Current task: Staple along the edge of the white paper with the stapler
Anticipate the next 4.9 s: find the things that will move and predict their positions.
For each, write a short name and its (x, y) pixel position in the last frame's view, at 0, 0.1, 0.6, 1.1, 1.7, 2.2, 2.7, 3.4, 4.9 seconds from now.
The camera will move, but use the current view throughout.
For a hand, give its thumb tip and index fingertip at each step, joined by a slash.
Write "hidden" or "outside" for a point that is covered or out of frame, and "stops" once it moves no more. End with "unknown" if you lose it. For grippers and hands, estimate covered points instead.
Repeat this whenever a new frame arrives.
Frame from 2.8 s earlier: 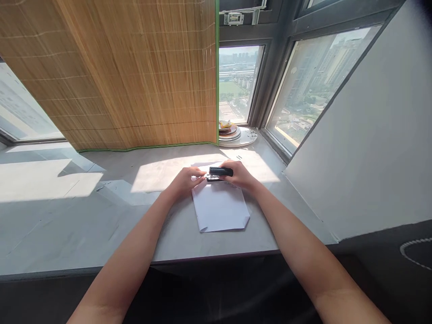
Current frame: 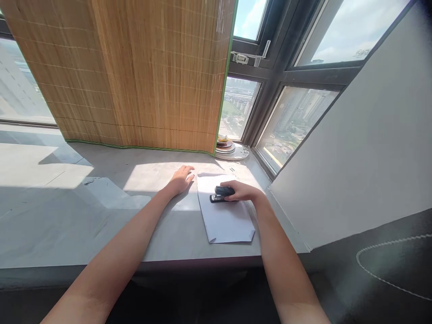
black stapler with orange button: (223, 193) (228, 194) (232, 196) (227, 195) (225, 190) (231, 186) (226, 187) (219, 188) (229, 182)
white paper with folded corners: (225, 208) (230, 209) (230, 210) (226, 212) (200, 206) stops
left hand: (192, 175)/(196, 172) (193, 176)/(195, 172) (194, 175)/(197, 175) (203, 181)/(207, 179) (189, 173)/(192, 174) (185, 171)/(187, 173) (215, 197)/(218, 189) (218, 198)/(217, 189) (217, 199)/(216, 186)
right hand: (226, 199)/(224, 195) (231, 200)/(228, 195) (235, 173)/(239, 179) (219, 200)/(215, 192) (220, 191)/(217, 186) (226, 188)/(224, 185) unknown

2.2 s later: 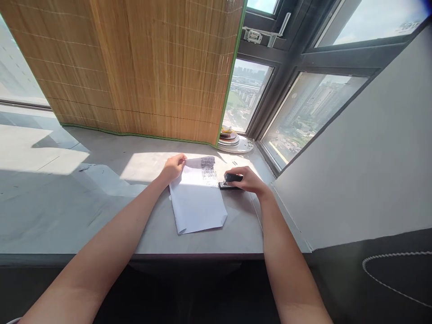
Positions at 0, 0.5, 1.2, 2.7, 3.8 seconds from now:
black stapler with orange button: (232, 181) (227, 181) (220, 182) (230, 176) (243, 195)
white paper with folded corners: (198, 194) (196, 200) (198, 197) (197, 197) (240, 207)
left hand: (184, 163)/(186, 164) (215, 191)/(218, 183) (218, 192)/(218, 182) (217, 193)/(216, 179) (183, 162)/(180, 163)

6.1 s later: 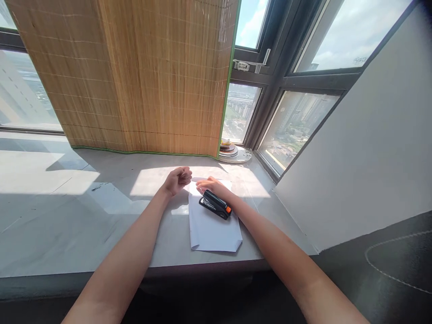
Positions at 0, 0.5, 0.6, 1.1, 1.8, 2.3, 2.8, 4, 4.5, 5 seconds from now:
black stapler with orange button: (215, 204) (215, 204) (215, 204) (212, 199) (214, 199) (212, 199) (220, 174) (219, 181) (213, 207) (213, 207)
white paper with folded corners: (214, 218) (218, 218) (217, 218) (215, 208) stops
small strip of metal staples: hidden hidden hidden hidden hidden hidden hidden (196, 179) (206, 175) (212, 181)
left hand: (187, 172)/(179, 177) (202, 186)/(200, 184) (199, 186)/(199, 184) (195, 181)/(193, 180) (194, 181)/(193, 180) (193, 181)/(193, 180) (190, 163)/(199, 175) (198, 173)/(200, 173) (206, 173)/(203, 173) (215, 182)/(209, 180)
right hand: (202, 190)/(200, 196) (212, 183)/(208, 187) (215, 196)/(211, 193) (214, 201)/(207, 197) (230, 196)/(239, 200) (220, 204)/(219, 198) (221, 179)/(218, 172) (217, 185)/(215, 175) (215, 209)/(211, 203) (213, 183)/(213, 182)

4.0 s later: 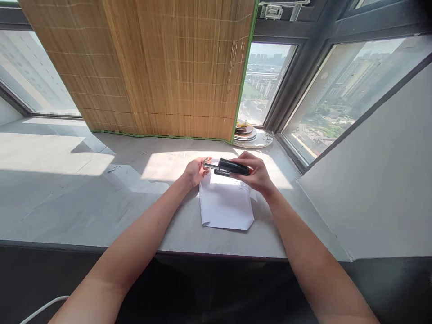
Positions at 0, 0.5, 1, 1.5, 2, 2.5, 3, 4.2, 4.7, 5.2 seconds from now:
black stapler with orange button: (232, 167) (223, 195) (223, 195) (223, 195) (223, 195) (221, 196) (229, 166) (228, 169) stops
small strip of metal staples: (206, 165) (216, 161) (223, 167) (256, 165) hidden hidden hidden hidden hidden hidden
left hand: (207, 158)/(209, 158) (216, 159)/(213, 158) (226, 169)/(219, 166) (188, 159)/(188, 158) (187, 163)/(190, 162) (187, 161)/(190, 161) (189, 163)/(191, 163) (213, 162)/(212, 156) (218, 173)/(219, 170) (219, 173)/(219, 171)
right hand: (229, 173)/(226, 161) (225, 199)/(221, 191) (224, 171)/(223, 169) (259, 163)/(257, 161) (260, 159)/(258, 157) (228, 204)/(222, 194) (229, 170)/(237, 172) (229, 173)/(233, 174) (229, 176)/(234, 176) (230, 177)/(236, 176)

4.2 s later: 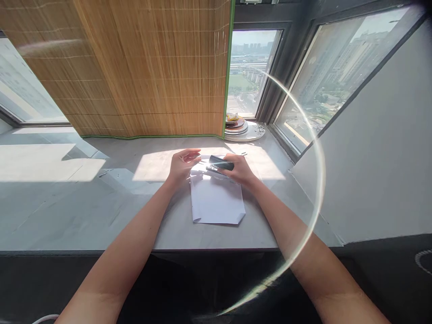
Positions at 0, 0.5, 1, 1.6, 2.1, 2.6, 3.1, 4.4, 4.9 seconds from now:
black stapler with orange button: (221, 165) (219, 166) (221, 166) (223, 166) (221, 168) (221, 167) (221, 168) (223, 175) (245, 161)
left hand: (202, 159)/(201, 153) (208, 169)/(208, 166) (208, 170)/(209, 167) (208, 168)/(207, 167) (202, 157)/(200, 157) (207, 164)/(208, 160) (208, 171)/(208, 169) (213, 180)/(210, 170) (206, 166)/(207, 162)
right hand: (219, 169)/(223, 169) (219, 172)/(224, 171) (220, 172)/(226, 171) (222, 171)/(228, 170) (220, 172)/(228, 171) (221, 172)/(228, 171) (221, 173)/(229, 172) (218, 181)/(219, 176) (237, 164)/(242, 163)

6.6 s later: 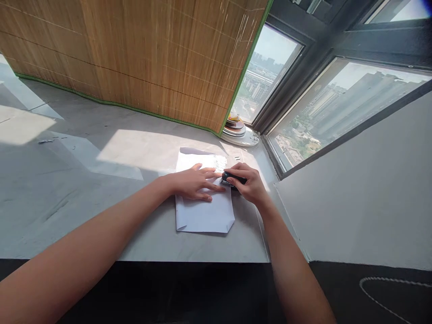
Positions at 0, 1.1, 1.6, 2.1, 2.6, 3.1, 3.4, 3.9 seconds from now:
black stapler with orange button: (233, 179) (242, 176) (236, 163) (217, 188) (234, 199) stops
white paper with folded corners: (204, 193) (201, 193) (202, 193) (217, 202) (228, 203) (181, 198) (134, 196) (182, 202)
left hand: (211, 200)/(223, 194) (210, 200)/(223, 187) (210, 180)/(218, 165) (195, 150)/(196, 156) (192, 146)/(194, 154) (149, 121)/(159, 131) (92, 137)/(101, 144) (86, 157)/(93, 154)
right hand: (228, 177)/(222, 173) (241, 178)/(238, 169) (234, 166)/(240, 169) (219, 194)/(222, 195) (232, 167)/(236, 158) (177, 158)/(189, 147) (139, 154)/(157, 140) (185, 166)/(199, 153)

